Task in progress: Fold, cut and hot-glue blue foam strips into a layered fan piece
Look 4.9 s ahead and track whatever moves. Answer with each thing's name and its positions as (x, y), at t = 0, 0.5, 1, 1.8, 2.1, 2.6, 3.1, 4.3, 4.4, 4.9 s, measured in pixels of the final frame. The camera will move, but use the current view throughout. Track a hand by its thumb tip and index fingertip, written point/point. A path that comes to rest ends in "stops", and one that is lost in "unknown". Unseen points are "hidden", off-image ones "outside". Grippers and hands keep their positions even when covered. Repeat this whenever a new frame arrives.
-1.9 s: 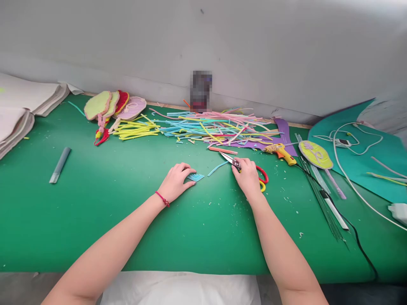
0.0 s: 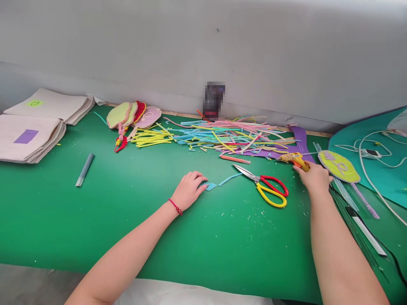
blue layered fan piece: (210, 186) (211, 185) (210, 186) (208, 185) (209, 186) (210, 187) (209, 184) (206, 177) (206, 177) (214, 186)
yellow hot glue gun: (295, 159) (308, 155) (289, 164) (247, 184) (247, 184) (243, 184) (244, 184) (244, 184) (248, 182) (243, 184)
short bent blue strip: hidden hidden hidden hidden hidden hidden hidden (221, 183) (222, 183) (207, 201)
left hand: (207, 185)/(208, 182) (207, 185)/(208, 182) (206, 184)/(208, 181) (205, 190)/(209, 182) (206, 190)/(208, 183) (206, 184)/(207, 185) (206, 182)/(205, 184) (207, 177)/(202, 178) (207, 177)/(202, 178) (215, 185)/(209, 186)
right hand: (294, 167)/(302, 163) (300, 163)/(313, 160) unknown

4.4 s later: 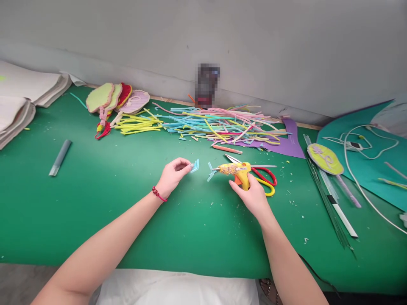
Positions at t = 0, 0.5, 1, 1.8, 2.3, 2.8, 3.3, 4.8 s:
blue layered fan piece: (195, 166) (203, 175) (199, 169) (199, 169) (199, 170) (198, 169) (199, 170) (201, 173)
yellow hot glue gun: (237, 171) (232, 172) (230, 173) (228, 173) (229, 173) (231, 173) (234, 172) (237, 170)
short bent blue strip: (212, 172) (196, 191) stops
left hand: (196, 165)/(191, 167) (203, 174)/(198, 175) (200, 168)/(194, 171) (200, 169)/(194, 171) (200, 169)/(194, 171) (200, 169)/(194, 171) (201, 169)/(195, 171) (202, 173)/(196, 174)
right hand: (230, 181)/(238, 182) (226, 183)/(235, 184) (226, 182)/(230, 181) (225, 183)/(228, 179) (226, 183)/(228, 180) (228, 182)/(230, 180) (231, 182)/(233, 180) (233, 180)/(236, 180)

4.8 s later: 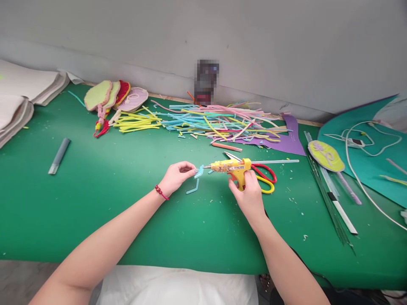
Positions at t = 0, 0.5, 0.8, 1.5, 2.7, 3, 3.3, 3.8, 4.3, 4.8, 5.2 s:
blue layered fan piece: (200, 171) (200, 172) (201, 177) (196, 172) (210, 187) (205, 178) (200, 171) stops
yellow hot glue gun: (235, 168) (236, 167) (257, 160) (260, 160) (264, 162) stops
short bent blue strip: (195, 188) (195, 188) (195, 188) (195, 188) (197, 194) (205, 187) (209, 185) (217, 177) (216, 192) (208, 191) (211, 183)
left hand: (201, 171)/(195, 172) (201, 172)/(196, 173) (202, 176)/(197, 177) (194, 170)/(192, 173) (210, 185)/(205, 187) (206, 178)/(201, 180) (202, 171)/(197, 175) stops
right hand: (232, 178)/(235, 177) (231, 177)/(235, 175) (251, 167)/(263, 163) (254, 165)/(255, 164) (202, 192)/(204, 194) (208, 188)/(207, 194) (214, 185)/(215, 195) (222, 179)/(218, 186) (215, 189)/(219, 198) (215, 186)/(220, 196) (225, 176)/(223, 185)

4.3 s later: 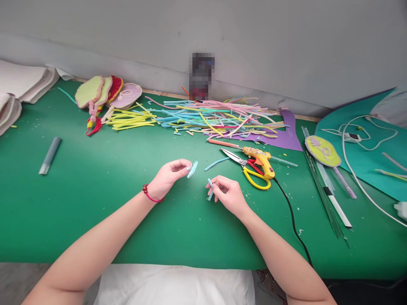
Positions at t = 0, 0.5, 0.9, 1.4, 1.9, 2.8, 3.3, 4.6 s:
blue layered fan piece: (193, 169) (193, 170) (194, 171) (194, 172) (194, 173) (195, 181) (196, 182) (197, 184)
short bent blue strip: (211, 189) (203, 188) (205, 180) (205, 180) (204, 181) (199, 187) stops
left hand: (194, 168)/(189, 173) (193, 169)/(190, 173) (194, 169)/(190, 173) (193, 170)/(190, 173) (191, 171)/(189, 173) (194, 179)/(192, 182) (194, 182)/(192, 184) (195, 182)/(193, 185)
right hand: (211, 186)/(215, 195) (211, 183)/(216, 194) (220, 173)/(218, 182) (234, 165)/(230, 164) (210, 184)/(206, 181) (201, 189)/(204, 186) (199, 190)/(204, 187) (205, 182)/(204, 183)

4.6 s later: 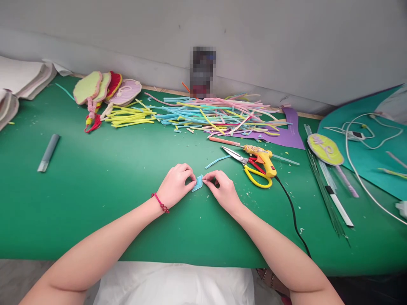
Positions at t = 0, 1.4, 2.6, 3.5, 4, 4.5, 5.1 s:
blue layered fan piece: (198, 182) (199, 181) (200, 181) (199, 181) (199, 182) (204, 180) (197, 167)
left hand: (195, 181)/(194, 183) (192, 182)/(193, 179) (193, 179)/(193, 182) (191, 179)/(193, 178) (192, 178)/(191, 180) (204, 206)/(209, 177) (195, 176)/(202, 165)
right hand: (206, 180)/(205, 181) (211, 180)/(205, 180) (210, 181)/(206, 181) (210, 181)/(206, 180) (209, 181)/(206, 182) (222, 169)/(216, 166) (225, 165)/(218, 157)

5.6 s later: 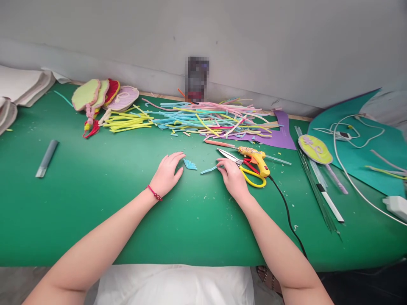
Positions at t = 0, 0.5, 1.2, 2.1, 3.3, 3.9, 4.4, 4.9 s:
blue layered fan piece: (189, 164) (190, 166) (191, 170) (201, 174) (194, 168) stops
long light blue strip: (212, 169) (214, 181) (215, 184) (210, 188) (215, 176) (202, 180) (201, 186) (202, 188)
left hand: (182, 167)/(187, 157) (183, 168)/(188, 160) (183, 174)/(181, 174) (194, 176)/(196, 175) (189, 170)/(192, 166) (195, 180)/(194, 183) (198, 186)/(194, 190) (200, 190)/(194, 193)
right hand: (220, 167)/(215, 168) (218, 175)/(210, 174) (209, 179)/(203, 177) (206, 181)/(200, 182) (219, 176)/(211, 172) (210, 182)/(206, 181) (208, 185)/(205, 187) (207, 185)/(205, 188)

